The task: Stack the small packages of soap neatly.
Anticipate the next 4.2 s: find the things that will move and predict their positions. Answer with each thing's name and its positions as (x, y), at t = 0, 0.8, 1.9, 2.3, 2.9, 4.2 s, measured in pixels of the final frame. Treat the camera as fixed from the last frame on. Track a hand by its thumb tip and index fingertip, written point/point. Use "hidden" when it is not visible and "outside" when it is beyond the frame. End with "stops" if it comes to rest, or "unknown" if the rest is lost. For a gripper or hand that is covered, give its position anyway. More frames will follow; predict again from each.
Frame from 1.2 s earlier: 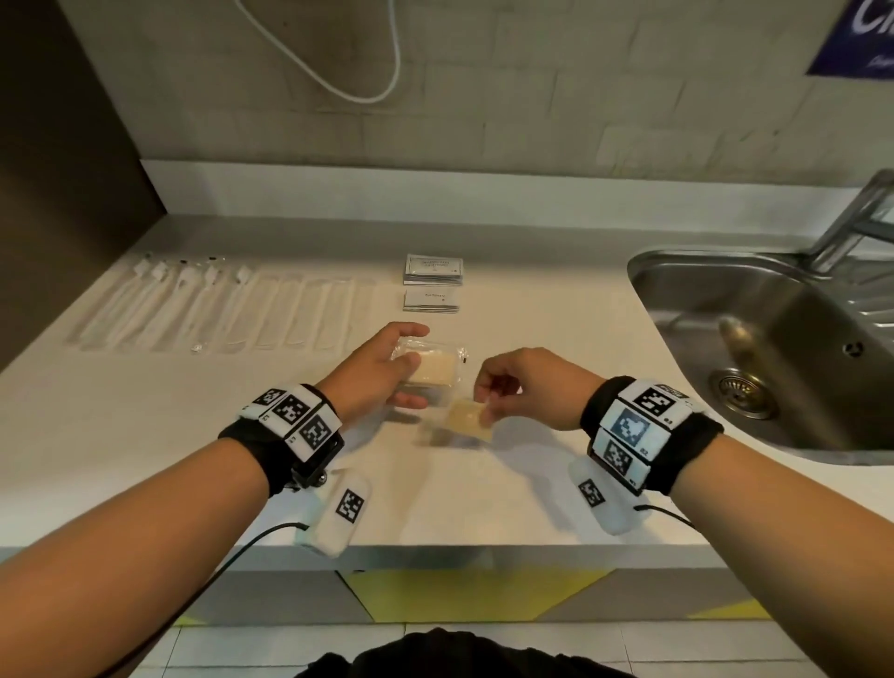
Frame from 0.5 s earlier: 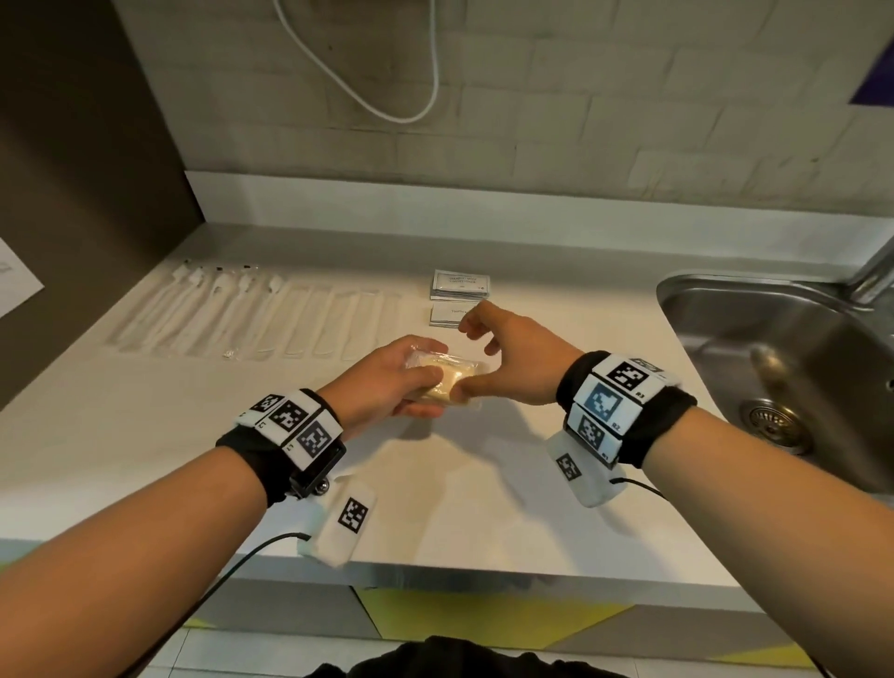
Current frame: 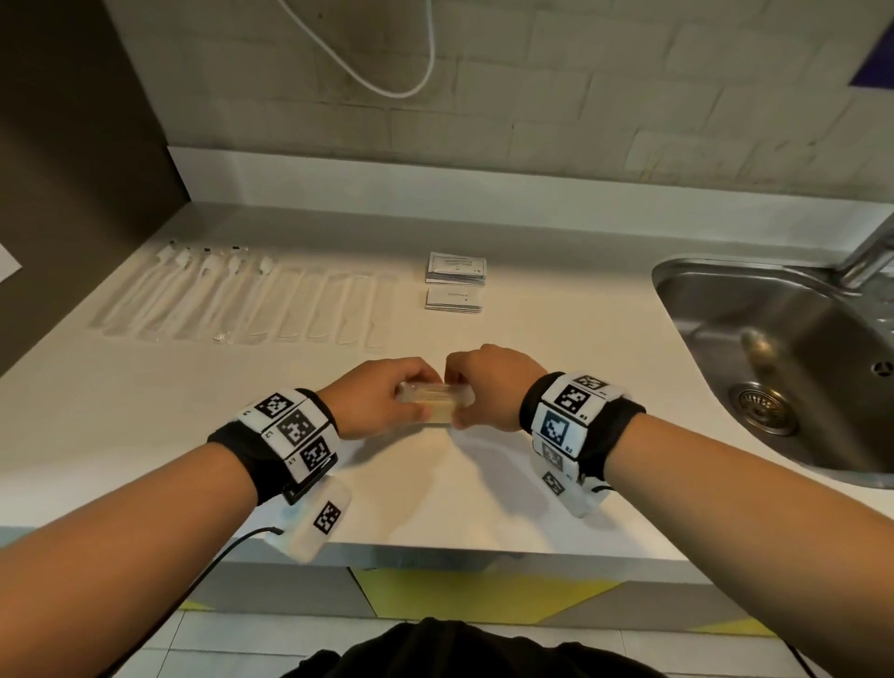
bunch of wrapped yellow soaps: (436, 405) (447, 408) (454, 332) stops
small wrapped yellow soap: (436, 397) (448, 399) (455, 325) stops
left hand: (429, 411)/(440, 383) (432, 417)/(431, 394) (445, 329)/(431, 333) stops
right hand: (453, 418)/(448, 385) (459, 420)/(458, 395) (460, 328)/(471, 336) (461, 331)/(471, 338) (464, 330)/(475, 336) (471, 327)/(480, 338)

